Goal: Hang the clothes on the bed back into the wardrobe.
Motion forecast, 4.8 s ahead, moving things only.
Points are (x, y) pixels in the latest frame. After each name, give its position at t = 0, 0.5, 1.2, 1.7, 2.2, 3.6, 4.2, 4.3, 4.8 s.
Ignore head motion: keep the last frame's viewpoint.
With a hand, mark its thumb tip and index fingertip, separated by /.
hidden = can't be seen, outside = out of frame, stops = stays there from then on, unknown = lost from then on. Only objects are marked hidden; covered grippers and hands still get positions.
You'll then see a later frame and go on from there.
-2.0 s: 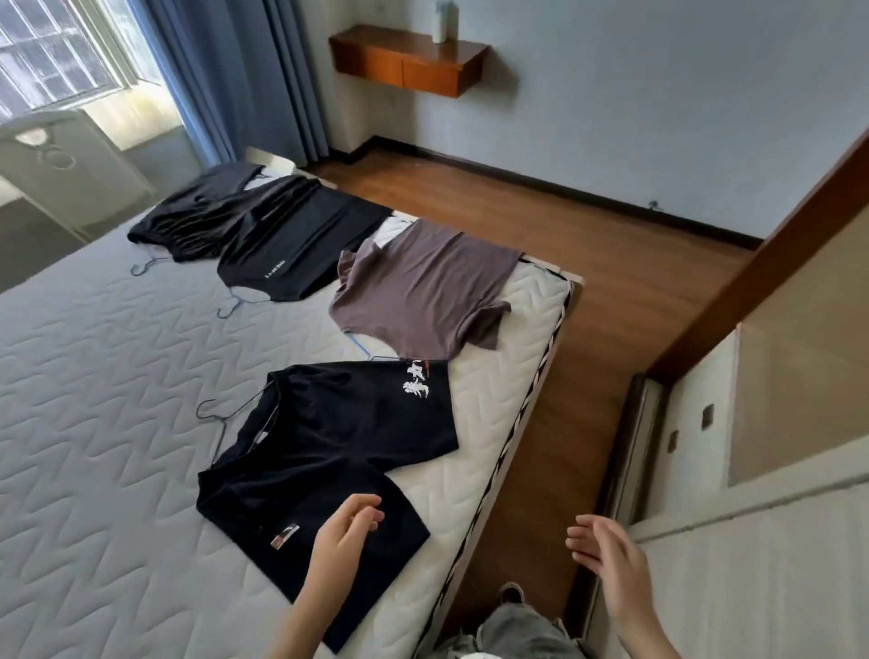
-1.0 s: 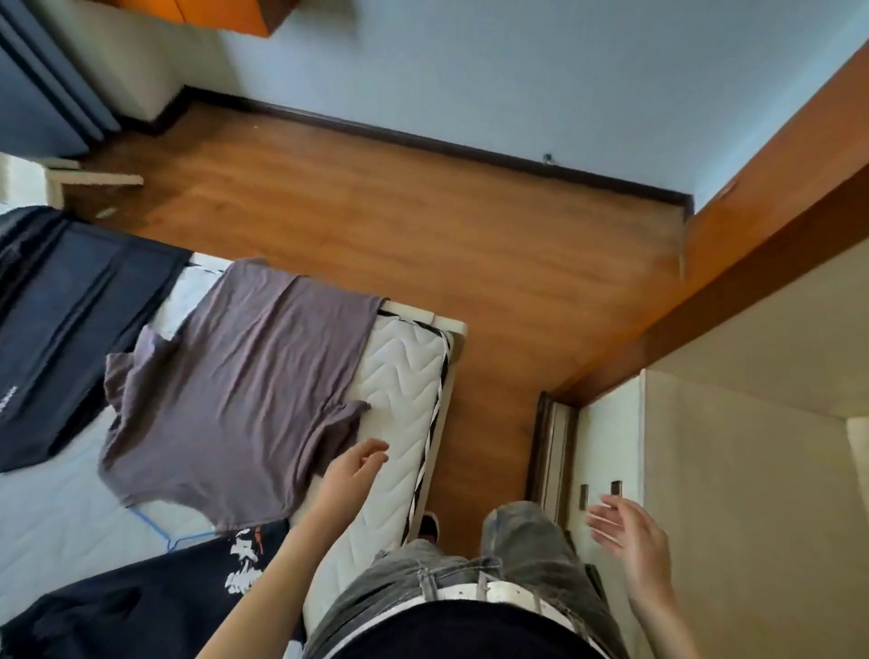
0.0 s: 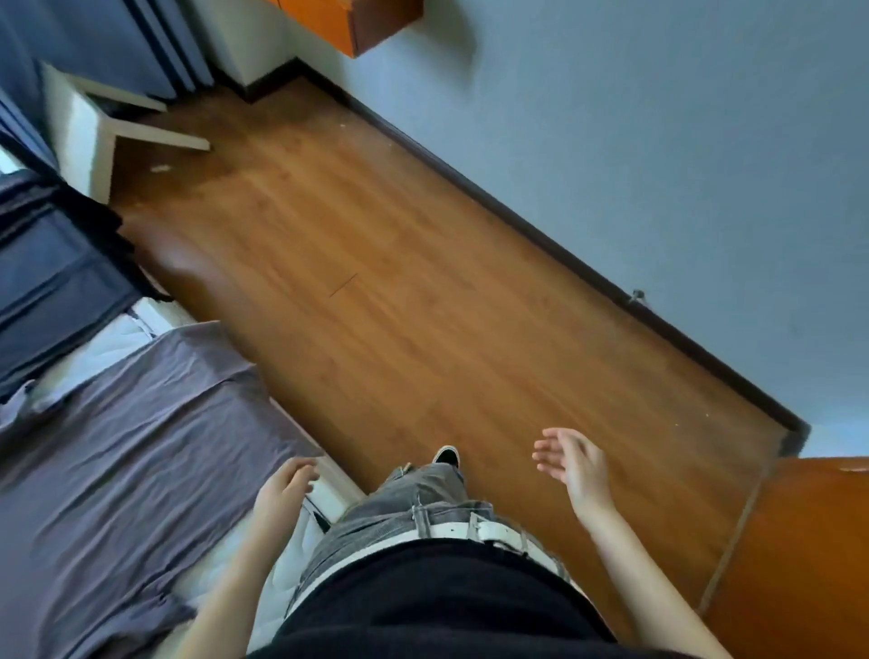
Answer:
mauve T-shirt on a hanger: (115, 496) (115, 496) (115, 496) (115, 496) (115, 496) (155, 535) (149, 513) (139, 516) (57, 496)
black T-shirt on a hanger: (54, 292) (54, 292) (54, 292) (54, 292) (54, 292) (55, 409) (45, 397) (33, 389) (2, 364)
left hand: (308, 472)/(323, 471) (388, 257)/(397, 257) (276, 215)/(281, 206) (141, 163)/(145, 158) (152, 186)/(143, 178) outside outside outside outside
right hand: (560, 437)/(542, 441) (571, 238)/(559, 246) (339, 86)/(337, 96) (191, 53)/(193, 64) (13, 87)/(19, 93) outside outside outside outside

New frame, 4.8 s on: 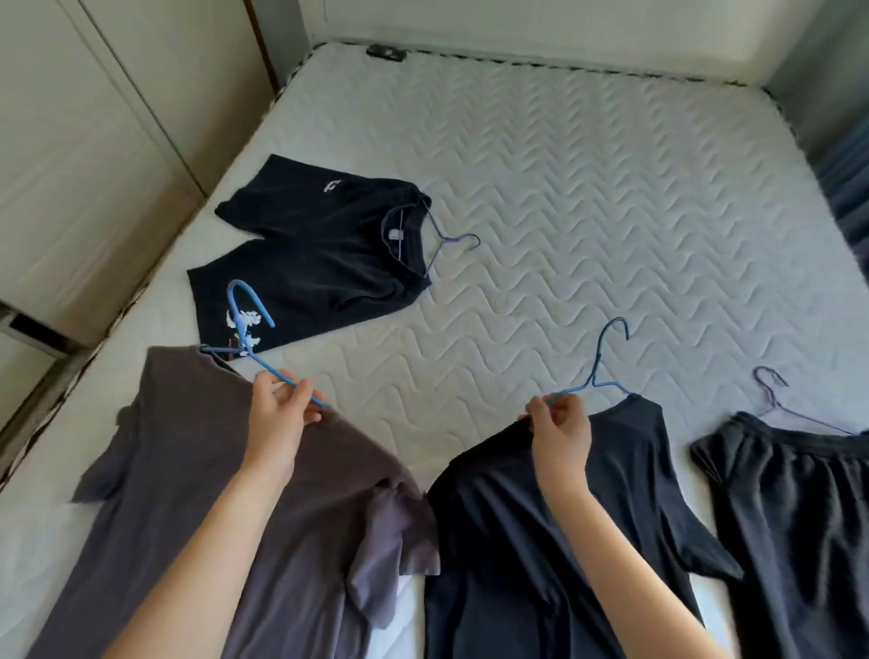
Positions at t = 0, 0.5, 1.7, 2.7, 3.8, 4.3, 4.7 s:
mauve T-shirt on a hanger: (244, 523) outside hidden outside outside outside outside
black T-shirt on a hanger: (557, 543) (561, 626) hidden outside outside outside outside
left hand: (305, 379)/(296, 378) outside unknown
right hand: (534, 400)/(536, 406) (596, 486)/(545, 512) unknown

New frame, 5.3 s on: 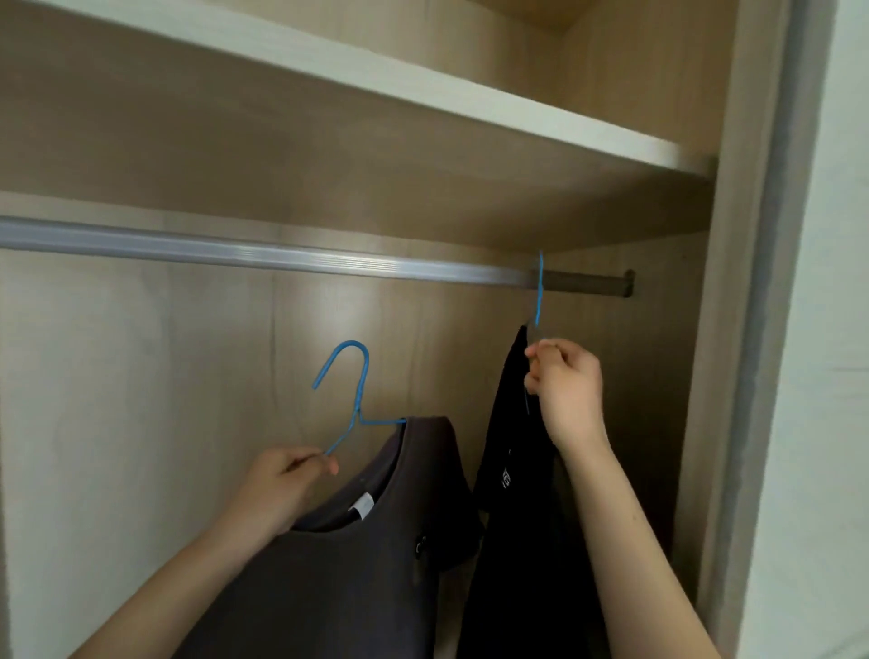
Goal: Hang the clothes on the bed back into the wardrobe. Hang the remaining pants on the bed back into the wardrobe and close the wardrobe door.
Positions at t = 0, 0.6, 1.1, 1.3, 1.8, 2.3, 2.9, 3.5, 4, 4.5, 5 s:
mauve T-shirt on a hanger: (353, 571) (355, 539) (367, 518) (382, 488) (382, 491) (396, 491) (429, 492) (431, 530) (423, 535) hidden hidden
black T-shirt on a hanger: (530, 523) (519, 481) (523, 488) (526, 481) (525, 491) (536, 497) (563, 501) (543, 559) (539, 621) hidden hidden
left hand: (323, 459)/(337, 480) (330, 430)/(342, 445) (374, 386)/(372, 385) (380, 345)/(393, 346) (399, 344)/(410, 345) (417, 351)/(427, 353) (444, 352)/(453, 352) (434, 362)/(431, 345) outside unknown
right hand: (546, 349)/(524, 355) (526, 331)/(514, 336) (527, 342)/(515, 349) (528, 345)/(516, 351) (531, 344)/(519, 352) (549, 346)/(537, 353) (565, 348)/(553, 353) (522, 381)/(529, 353) outside outside unknown

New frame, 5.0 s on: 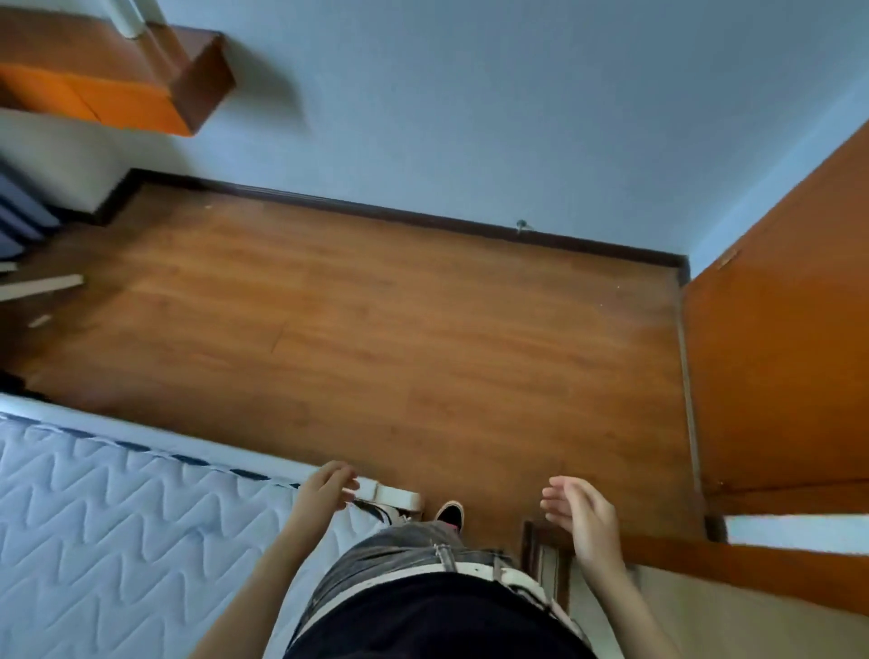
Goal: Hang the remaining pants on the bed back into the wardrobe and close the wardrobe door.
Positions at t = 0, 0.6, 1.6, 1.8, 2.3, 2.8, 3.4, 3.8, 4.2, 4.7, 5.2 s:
left hand: (347, 473)/(359, 484) (338, 299)/(354, 299) (89, 244)/(102, 235) (58, 237)/(67, 230) (12, 260)/(16, 253) outside outside outside outside outside outside
right hand: (568, 485)/(547, 490) (500, 241)/(490, 250) (190, 135)/(192, 145) (116, 129)/(118, 137) outside outside outside outside outside outside outside

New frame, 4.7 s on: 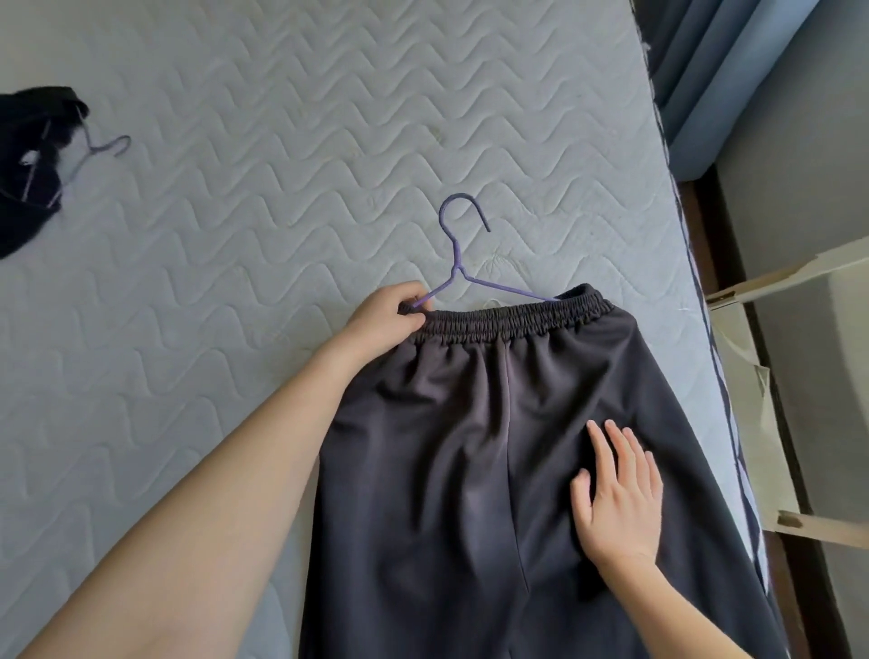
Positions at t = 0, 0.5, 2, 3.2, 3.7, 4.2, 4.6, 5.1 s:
dark long pants on a hanger: (509, 482) outside hidden hidden outside outside outside outside
left hand: (419, 320)/(428, 316) outside unknown
right hand: (584, 475)/(595, 433) outside unknown

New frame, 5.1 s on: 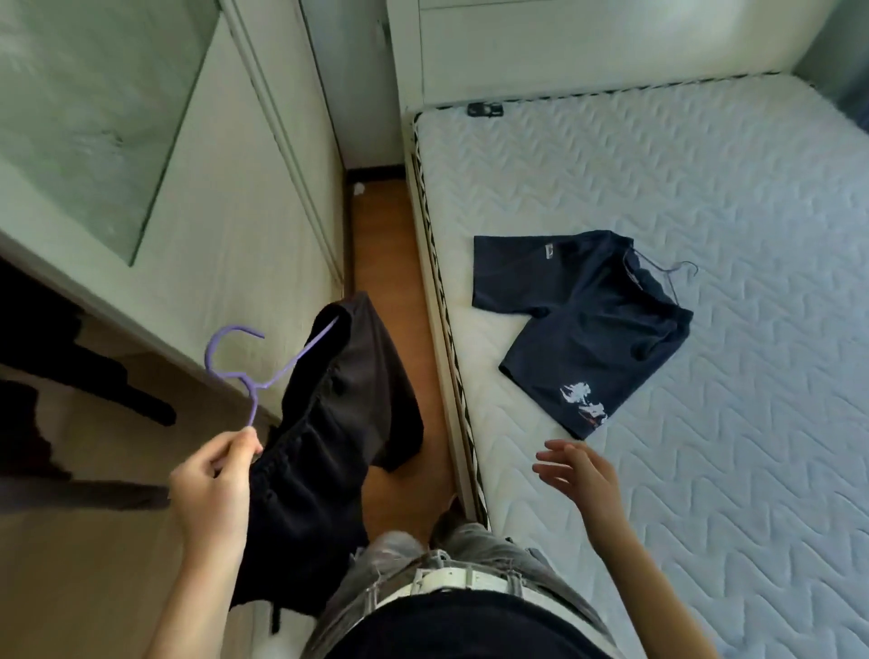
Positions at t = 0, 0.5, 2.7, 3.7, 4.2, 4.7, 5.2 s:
dark long pants on a hanger: (326, 448) (341, 219) (500, 95) (536, 115) (627, 325) (655, 614) outside
navy printed shorts on a hanger: (591, 319) (591, 319) (576, 239) (553, 334) (547, 554) outside outside
left hand: (250, 432)/(261, 445) (298, 202)/(305, 210) (483, 72)/(479, 90) (575, 91)/(554, 101) (672, 281)/(643, 280) (761, 612)/(723, 574) outside
right hand: (567, 452)/(544, 450) (516, 285)/(501, 282) (635, 168)/(624, 161) (578, 263)/(554, 258) (596, 556)/(563, 513) outside outside

